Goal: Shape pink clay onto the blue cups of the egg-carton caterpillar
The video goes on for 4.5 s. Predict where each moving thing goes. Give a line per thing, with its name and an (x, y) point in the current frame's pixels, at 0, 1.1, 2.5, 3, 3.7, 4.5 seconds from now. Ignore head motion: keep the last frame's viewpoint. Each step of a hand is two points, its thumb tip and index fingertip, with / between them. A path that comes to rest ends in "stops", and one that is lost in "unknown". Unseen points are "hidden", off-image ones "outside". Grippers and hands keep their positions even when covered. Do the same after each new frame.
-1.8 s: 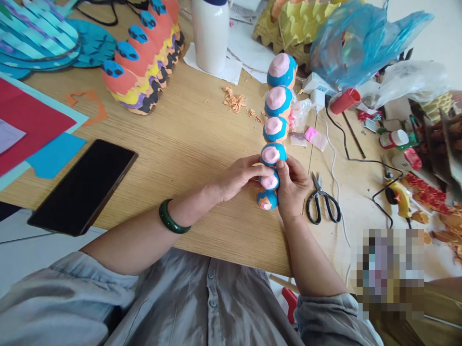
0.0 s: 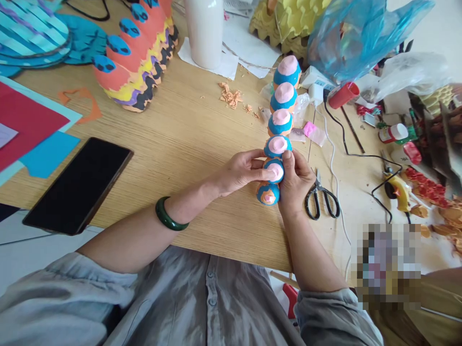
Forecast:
left hand: (282, 175)/(282, 161) (279, 160)/(273, 163) (281, 160)/(273, 162) (283, 171)/(278, 164) (281, 175)/(278, 162) (285, 175)/(275, 162)

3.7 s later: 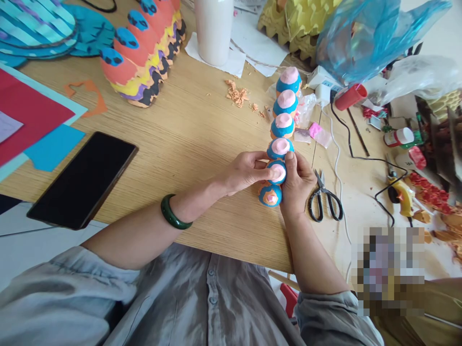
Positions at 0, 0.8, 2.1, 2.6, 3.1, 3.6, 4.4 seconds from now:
blue and pink egg-carton caterpillar strip: (281, 136) (283, 137) (274, 135) (271, 139) (268, 141) (272, 139) (276, 138)
left hand: (288, 176)/(283, 163) (292, 176)/(281, 163) (288, 171)/(281, 167) (291, 165)/(276, 170) (286, 180)/(274, 166) (285, 189)/(281, 164) (289, 174)/(280, 164)
right hand: (287, 150)/(278, 157) (296, 150)/(281, 160) (283, 156)/(276, 154) (276, 154)/(272, 153) (275, 153)/(270, 153) (280, 149)/(273, 153) (283, 149)/(276, 153)

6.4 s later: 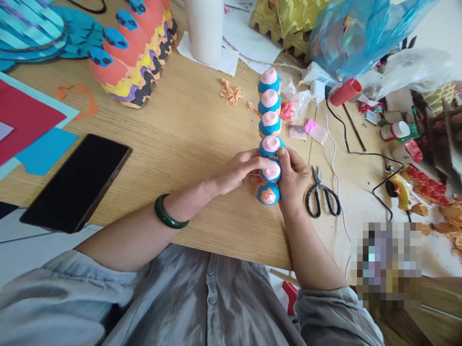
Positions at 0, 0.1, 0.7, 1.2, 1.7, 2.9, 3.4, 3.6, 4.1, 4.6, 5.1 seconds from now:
left hand: (279, 166)/(275, 162) (279, 166)/(276, 162) (284, 158)/(275, 163) (283, 175)/(278, 161) (285, 179)/(279, 162) (282, 160)/(280, 161) (275, 165)/(275, 165) (274, 168)/(275, 164) (270, 174)/(266, 169) (281, 173)/(277, 164) (282, 179)/(277, 163)
right hand: (276, 147)/(271, 151) (277, 146)/(271, 150) (279, 144)/(269, 155) (286, 140)/(273, 158) (290, 141)/(276, 160) (284, 146)/(276, 152) (275, 150)/(274, 148) (274, 150)/(273, 148) (269, 152)/(268, 149) (272, 150)/(271, 148) (272, 149)/(269, 148)

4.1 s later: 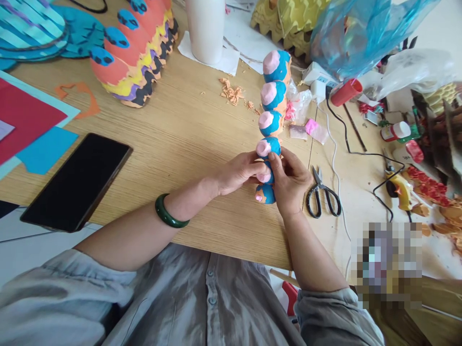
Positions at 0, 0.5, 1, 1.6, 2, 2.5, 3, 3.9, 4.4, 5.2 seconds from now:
blue and pink egg-carton caterpillar strip: (271, 134) (273, 134) (272, 134) (272, 138) (266, 141) (266, 142) (267, 139) (268, 137) (269, 138) (271, 134)
left hand: (271, 175)/(266, 169) (282, 174)/(278, 164) (282, 180)/(278, 164) (283, 186)/(276, 160) (280, 180)/(270, 167) (284, 173)/(274, 166) (284, 179)/(273, 167) (283, 175)/(275, 166) (285, 178)/(277, 166) (283, 174)/(278, 168)
right hand: (270, 153)/(269, 149) (273, 150)/(272, 148) (272, 150)/(270, 148) (278, 145)/(272, 150) (281, 143)/(268, 154) (284, 140)/(270, 160) (283, 141)/(269, 158) (284, 140)/(272, 160) (285, 140)/(272, 159) (284, 145)/(278, 161)

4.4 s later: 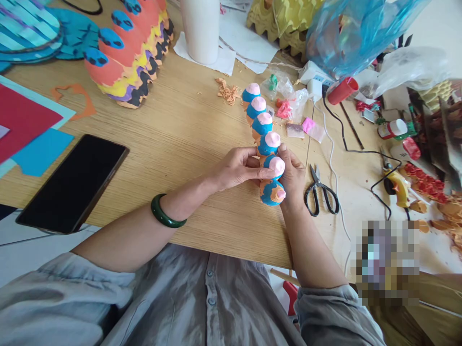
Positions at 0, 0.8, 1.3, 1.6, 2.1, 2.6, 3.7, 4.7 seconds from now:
left hand: (281, 176)/(274, 164) (279, 171)/(275, 166) (278, 156)/(274, 165) (279, 178)/(276, 160) (279, 172)/(273, 161) (284, 176)/(274, 160) (275, 163)/(273, 159) (281, 170)/(275, 162)
right hand: (282, 138)/(269, 158) (280, 143)/(274, 159) (281, 141)/(272, 155) (278, 144)/(273, 150) (276, 145)/(269, 149) (276, 144)/(269, 150) (272, 146)/(269, 149) (282, 139)/(270, 154)

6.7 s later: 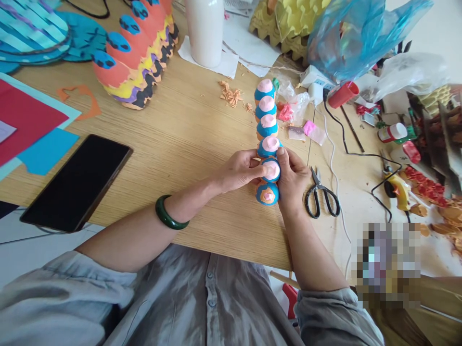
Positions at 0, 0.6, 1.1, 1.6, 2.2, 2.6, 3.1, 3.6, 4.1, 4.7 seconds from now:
blue and pink egg-carton caterpillar strip: (269, 137) (270, 138) (270, 137) (270, 139) (275, 136) (284, 131) (284, 131) (283, 131) (278, 134) (274, 138)
left hand: (282, 169)/(273, 165) (276, 151)/(274, 166) (278, 154)/(275, 165) (280, 159)/(278, 166) (283, 178)/(280, 157) (290, 174)/(284, 154) (288, 171)/(279, 154) (285, 176)/(281, 155) (284, 163)/(278, 157) (288, 175)/(280, 158)
right hand: (277, 146)/(271, 152) (281, 144)/(272, 153) (281, 144)/(273, 152) (285, 141)/(274, 155) (285, 143)/(276, 153) (293, 145)/(282, 150) (293, 147)/(282, 154) (291, 146)/(280, 153) (286, 147)/(277, 154) (288, 145)/(281, 164)

